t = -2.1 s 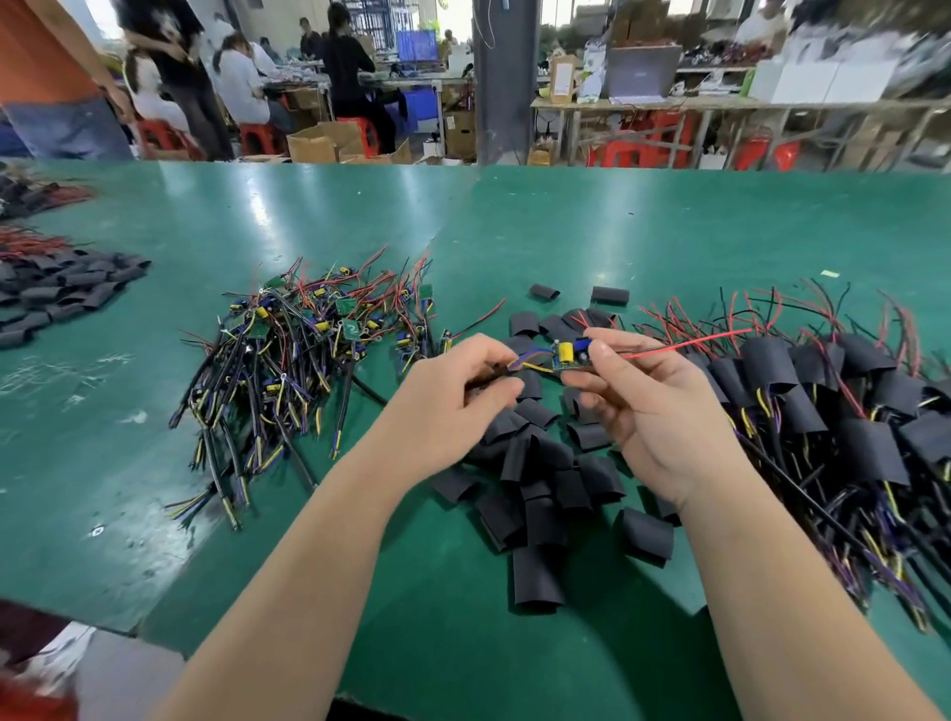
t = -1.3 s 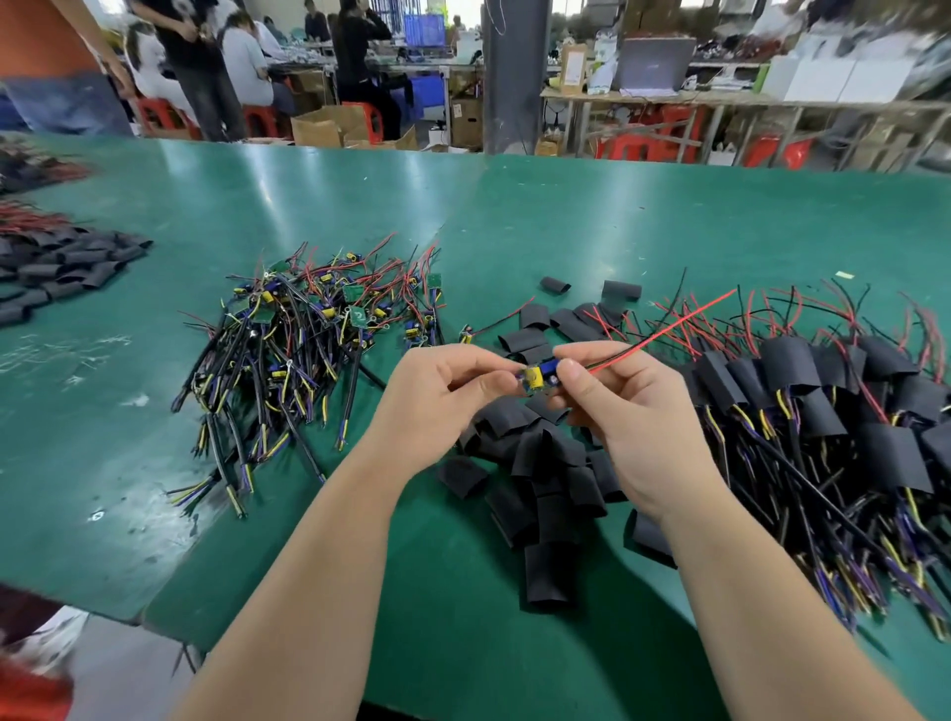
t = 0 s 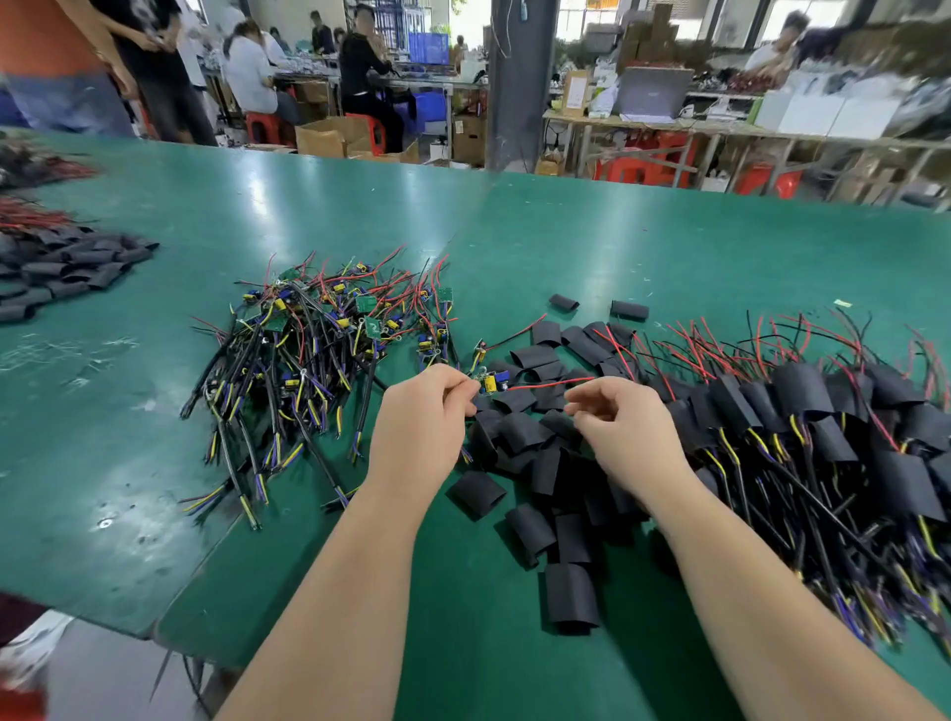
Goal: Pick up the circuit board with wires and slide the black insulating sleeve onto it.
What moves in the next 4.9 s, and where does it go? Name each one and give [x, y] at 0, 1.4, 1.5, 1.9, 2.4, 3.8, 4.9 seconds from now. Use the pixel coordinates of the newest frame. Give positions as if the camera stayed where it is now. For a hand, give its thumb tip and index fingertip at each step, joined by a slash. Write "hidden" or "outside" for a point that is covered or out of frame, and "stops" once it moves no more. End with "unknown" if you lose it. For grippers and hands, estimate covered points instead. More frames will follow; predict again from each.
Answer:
circuit board with wires: [495, 382] [477, 355] [480, 357] [501, 373] [495, 369] [551, 391] [577, 401]
black insulating sleeve: hidden [657, 362] [688, 349] [711, 353] [699, 353] [609, 387] [585, 398]
left hand: [467, 376]/[474, 390] [440, 359]/[453, 371] [442, 359]/[456, 373] [470, 363]/[488, 379] [464, 362]/[482, 382] [522, 386]/[526, 409] [544, 407]/[533, 387]
right hand: [580, 413]/[562, 403] [662, 359]/[679, 354] [699, 354]/[704, 349] [723, 354]/[722, 362] [712, 347]/[688, 339] [594, 399]/[592, 361] [564, 401]/[566, 361]

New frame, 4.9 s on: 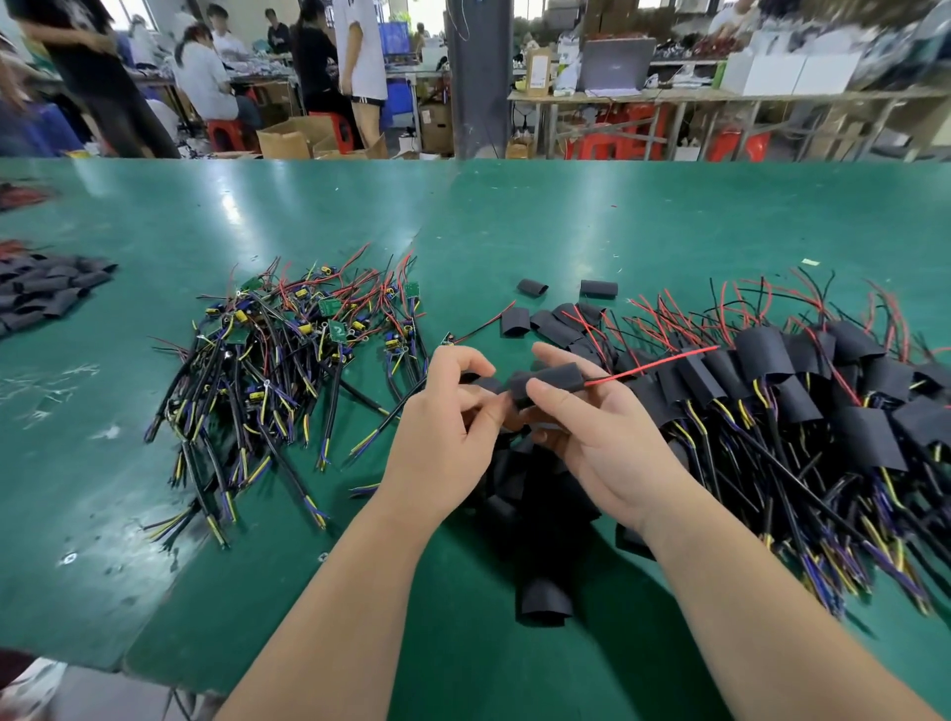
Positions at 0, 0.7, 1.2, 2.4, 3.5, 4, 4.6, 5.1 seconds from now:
circuit board with wires: [538, 387] [763, 266] hidden hidden hidden hidden hidden hidden
black insulating sleeve: [547, 384] [762, 260] hidden hidden hidden hidden hidden hidden
circuit board with wires: [447, 340] [447, 340] [449, 344] [524, 402] [465, 357] [477, 361] [478, 365] [500, 384]
black insulating sleeve: hidden hidden hidden hidden hidden [565, 402] [590, 401] [678, 314]
left hand: [506, 396]/[491, 378] [417, 369]/[423, 385] [419, 380]/[412, 369] [498, 400]/[501, 397] [434, 366]/[445, 367] [445, 370]/[457, 366] [443, 375]/[455, 367] [460, 389]/[472, 380]
right hand: [525, 389]/[526, 347] [778, 260]/[770, 232] [671, 350]/[653, 329] [538, 393]/[544, 390] [512, 367]/[482, 362] [549, 421]/[538, 391] [568, 397]/[553, 377] [698, 313]/[690, 326]

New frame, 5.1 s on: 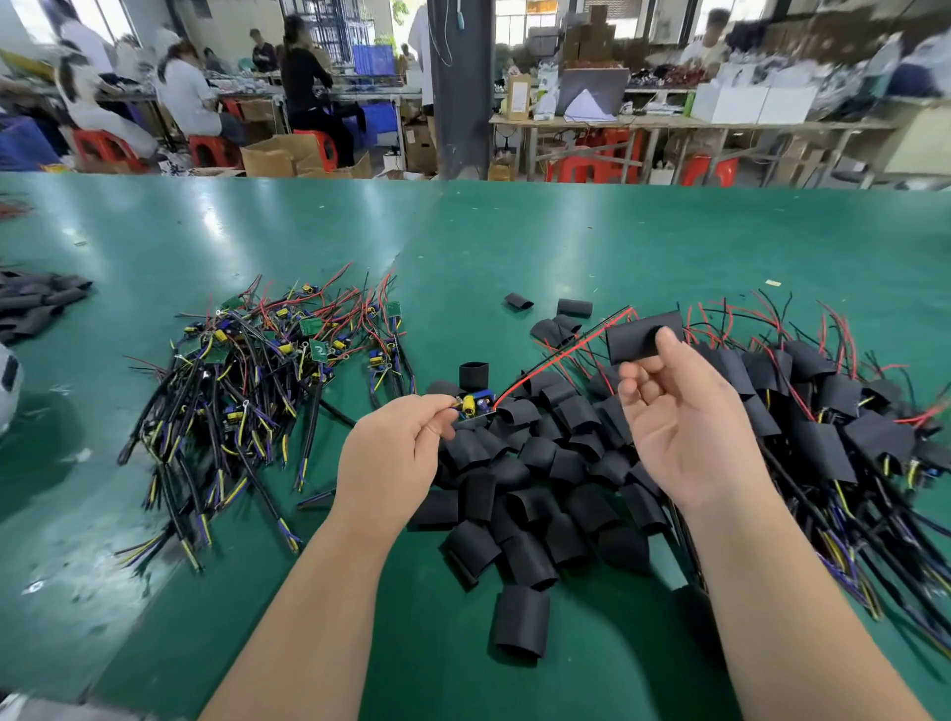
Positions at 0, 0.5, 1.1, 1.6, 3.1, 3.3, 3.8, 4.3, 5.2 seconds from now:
circuit board with wires: [477, 403] [480, 406] [492, 420] [495, 409] [523, 412] [521, 415] [550, 382] [698, 333] hidden
black insulating sleeve: [643, 336] [662, 369] [676, 351] [600, 371] [532, 411] [527, 414] [556, 379] [697, 327] hidden
left hand: [439, 409]/[451, 399] [443, 412]/[456, 405] [463, 417]/[473, 415] [458, 409]/[471, 402] [483, 409]/[489, 404] [483, 418]/[491, 414] [500, 414]/[487, 431] [398, 409]/[409, 405] [373, 394]/[379, 434]
right hand: [661, 336]/[655, 348] [633, 351]/[677, 359] [692, 330]/[674, 316] [597, 367]/[613, 344] [529, 415]/[524, 390] [518, 419]/[516, 394] [540, 384]/[549, 342] [692, 336]/[703, 322] [607, 387]/[593, 382]

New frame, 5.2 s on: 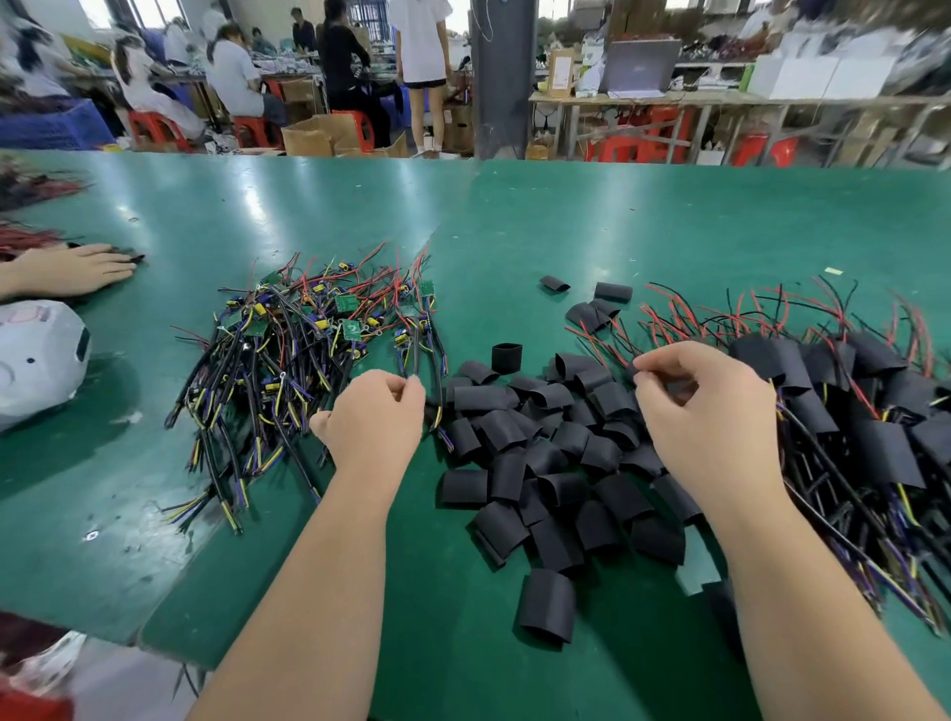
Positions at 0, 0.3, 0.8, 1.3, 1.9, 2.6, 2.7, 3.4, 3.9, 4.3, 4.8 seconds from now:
circuit board with wires: hidden hidden [648, 359] [661, 317] [620, 349] [544, 364] [525, 359] [489, 338] [487, 340] [476, 333] [450, 323]
black insulating sleeve: hidden hidden hidden hidden hidden hidden hidden hidden [559, 435] [575, 418] [662, 306]
left hand: [405, 371]/[409, 411] [425, 345]/[443, 361] [531, 449]/[545, 435] [492, 396]/[497, 405] [405, 358]/[437, 357] [495, 376]/[507, 356] [487, 370]/[493, 355] [454, 351]/[460, 345] [453, 353]/[457, 347] [448, 350]/[449, 348] [427, 343]/[430, 343]
right hand: [647, 373]/[632, 367] [603, 391]/[591, 378] [598, 364]/[581, 367] [679, 325]/[632, 331] [646, 331]/[648, 352] [562, 373]/[569, 375] [577, 397]/[573, 376] [546, 346]/[564, 332] [527, 460]/[540, 407] [550, 424]/[553, 371] [681, 331]/[690, 300]

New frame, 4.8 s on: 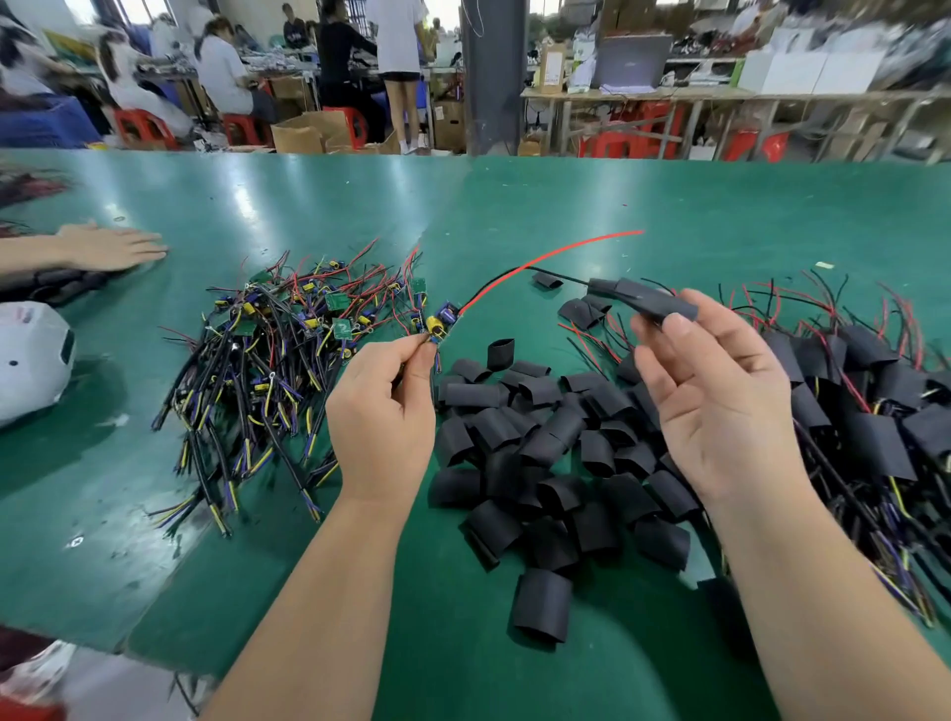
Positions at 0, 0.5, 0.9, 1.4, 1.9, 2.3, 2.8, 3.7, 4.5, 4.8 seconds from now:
circuit board with wires: [441, 321] [435, 320] [465, 338] [506, 372] [500, 377] [541, 385] [533, 368] [541, 386] [544, 394] [546, 393]
black insulating sleeve: [654, 302] [651, 296] [684, 286] [698, 294] [652, 362] [599, 357] [592, 354] [565, 377] [564, 390] [555, 391]
left hand: [417, 342]/[421, 342] [412, 343]/[417, 343] [437, 357]/[441, 355] [475, 378]/[479, 377] [465, 378]/[471, 380] [507, 382]/[508, 383] [495, 370]/[496, 368] [496, 380]/[504, 373] [501, 381]/[504, 382] [501, 384]/[506, 382]
right hand: [673, 326]/[682, 295] [661, 335]/[678, 305] [692, 323]/[704, 294] [724, 301]/[713, 282] [640, 369]/[663, 327] [602, 365]/[598, 331] [597, 364]/[589, 348] [566, 388]/[565, 361] [564, 412]/[564, 374] [551, 413]/[555, 371]

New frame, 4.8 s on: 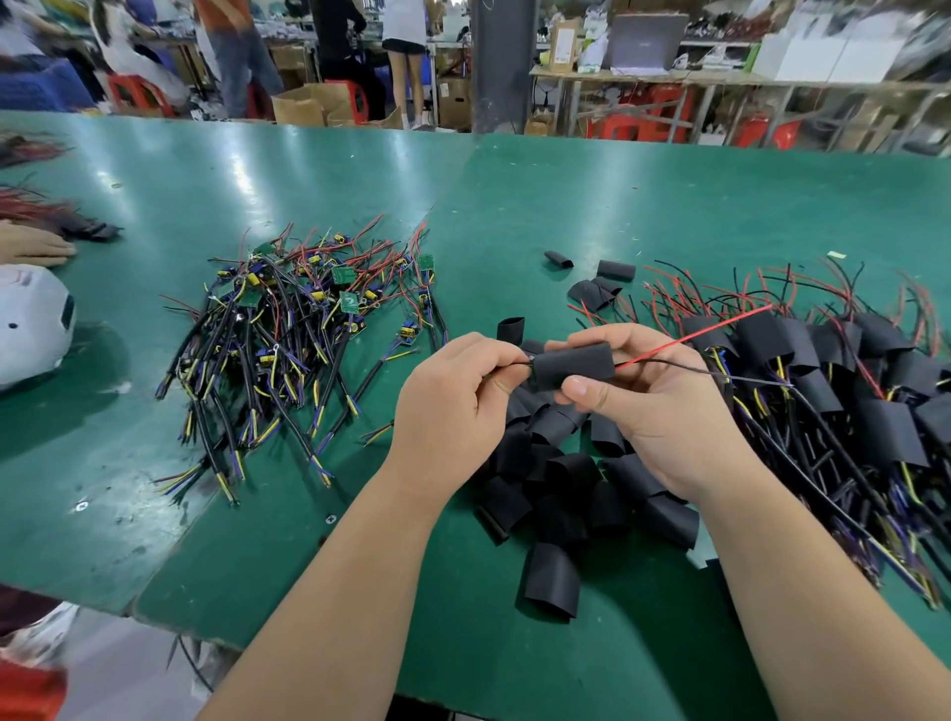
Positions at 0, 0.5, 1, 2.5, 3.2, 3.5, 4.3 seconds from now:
circuit board with wires: [562, 369] [574, 358] [582, 356] hidden hidden hidden hidden
circuit board with wires: [407, 333] [407, 333] [407, 333] [553, 331] [555, 373] [562, 373] [450, 326]
left hand: [514, 359]/[519, 358] [524, 358]/[529, 356] [533, 362]/[523, 334] [473, 349]/[486, 335] [534, 381]/[535, 382] [528, 380]/[534, 372] [424, 332]/[426, 341]
right hand: [567, 388]/[573, 346] [573, 381]/[582, 337] [569, 361]/[565, 313] [584, 355]/[573, 301] [567, 361]/[589, 360] [557, 390]/[565, 370] [482, 366]/[486, 340]

